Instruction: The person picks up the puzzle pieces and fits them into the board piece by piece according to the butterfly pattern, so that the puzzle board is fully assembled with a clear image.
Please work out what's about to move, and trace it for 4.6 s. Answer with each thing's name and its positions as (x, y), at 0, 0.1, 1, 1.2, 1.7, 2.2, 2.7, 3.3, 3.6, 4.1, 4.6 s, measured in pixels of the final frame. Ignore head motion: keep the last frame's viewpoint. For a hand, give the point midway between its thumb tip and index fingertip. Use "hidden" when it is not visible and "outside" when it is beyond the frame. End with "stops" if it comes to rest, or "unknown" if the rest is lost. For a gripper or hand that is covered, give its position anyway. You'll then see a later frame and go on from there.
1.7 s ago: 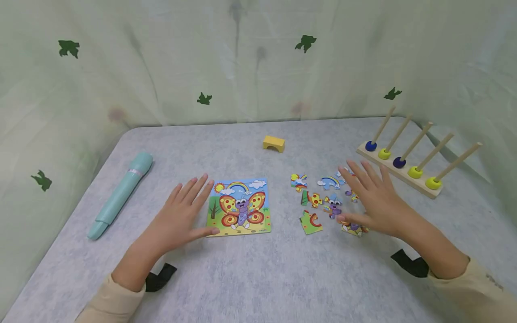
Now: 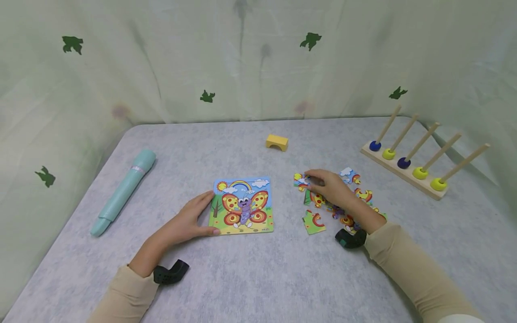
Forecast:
butterfly puzzle board: (242, 205) (242, 206) (258, 206) stops
sun puzzle piece: (301, 180) (301, 180) (249, 179) (241, 185) stops
left hand: (210, 211) (210, 211) (226, 211) stops
right hand: (297, 180) (297, 180) (247, 181) (241, 186) (238, 190) (236, 191) (267, 169) (321, 165) (323, 169) (324, 175) (325, 180)

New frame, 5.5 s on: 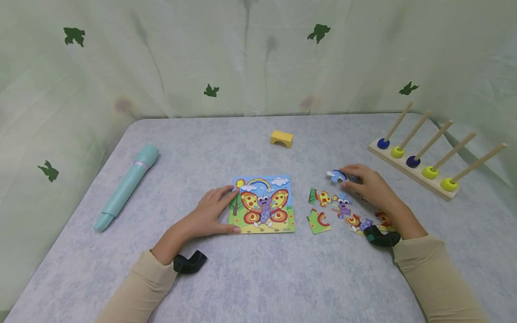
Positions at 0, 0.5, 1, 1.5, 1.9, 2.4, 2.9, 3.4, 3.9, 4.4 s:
rainbow puzzle piece: (337, 176) (315, 168) (261, 182) (256, 185) (258, 186) stops
right hand: (332, 177) (310, 171) (259, 182) (252, 186) (252, 187) (255, 183) (317, 162) (349, 161) (351, 169) (350, 172)

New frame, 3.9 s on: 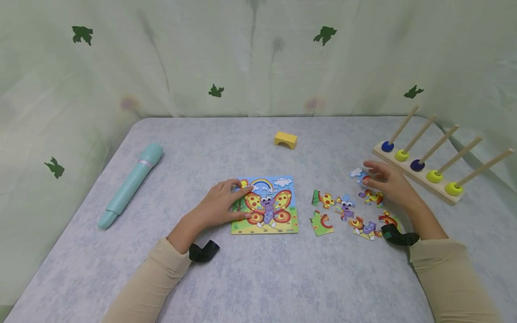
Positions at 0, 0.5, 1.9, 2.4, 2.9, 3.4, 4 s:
cloud puzzle piece: (359, 175) (360, 176) (368, 174) (348, 167) (298, 181) (283, 184) (283, 185)
right hand: (355, 172) (354, 174) (354, 172) (338, 166) (288, 181) (274, 185) (272, 187)

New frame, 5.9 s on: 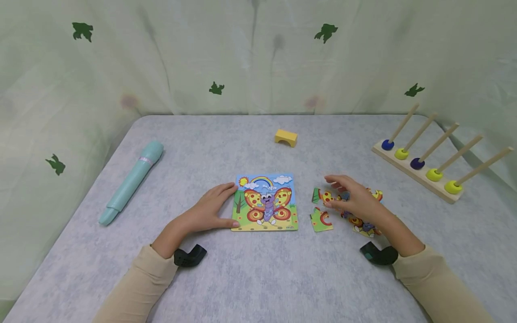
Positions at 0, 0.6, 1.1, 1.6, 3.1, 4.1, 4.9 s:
tree and wing puzzle piece: (322, 196) (323, 196) (323, 195) (312, 188) (250, 197) stops
right hand: (317, 191) (317, 194) (316, 196) (305, 190) (243, 201) (303, 183) (332, 198)

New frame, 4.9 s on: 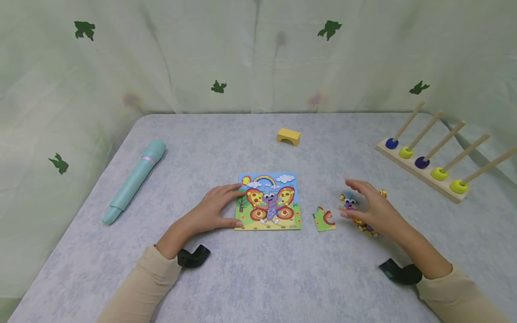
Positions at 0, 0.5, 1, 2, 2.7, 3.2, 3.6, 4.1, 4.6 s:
butterfly face puzzle piece: (348, 203) (349, 203) (346, 199) (273, 200) (269, 201) stops
right hand: (335, 197) (337, 202) (332, 200) (260, 201) (255, 201) (256, 200) (282, 183) (349, 176) (363, 183)

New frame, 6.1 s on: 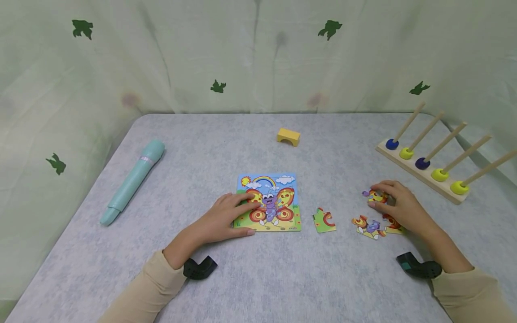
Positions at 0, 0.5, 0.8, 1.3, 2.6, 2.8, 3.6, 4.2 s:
yellow wing puzzle piece: (375, 196) (373, 190) (340, 188) (288, 200) stops
right hand: (362, 195) (358, 189) (327, 189) (276, 201) (271, 201) (270, 200) (315, 206) (315, 215)

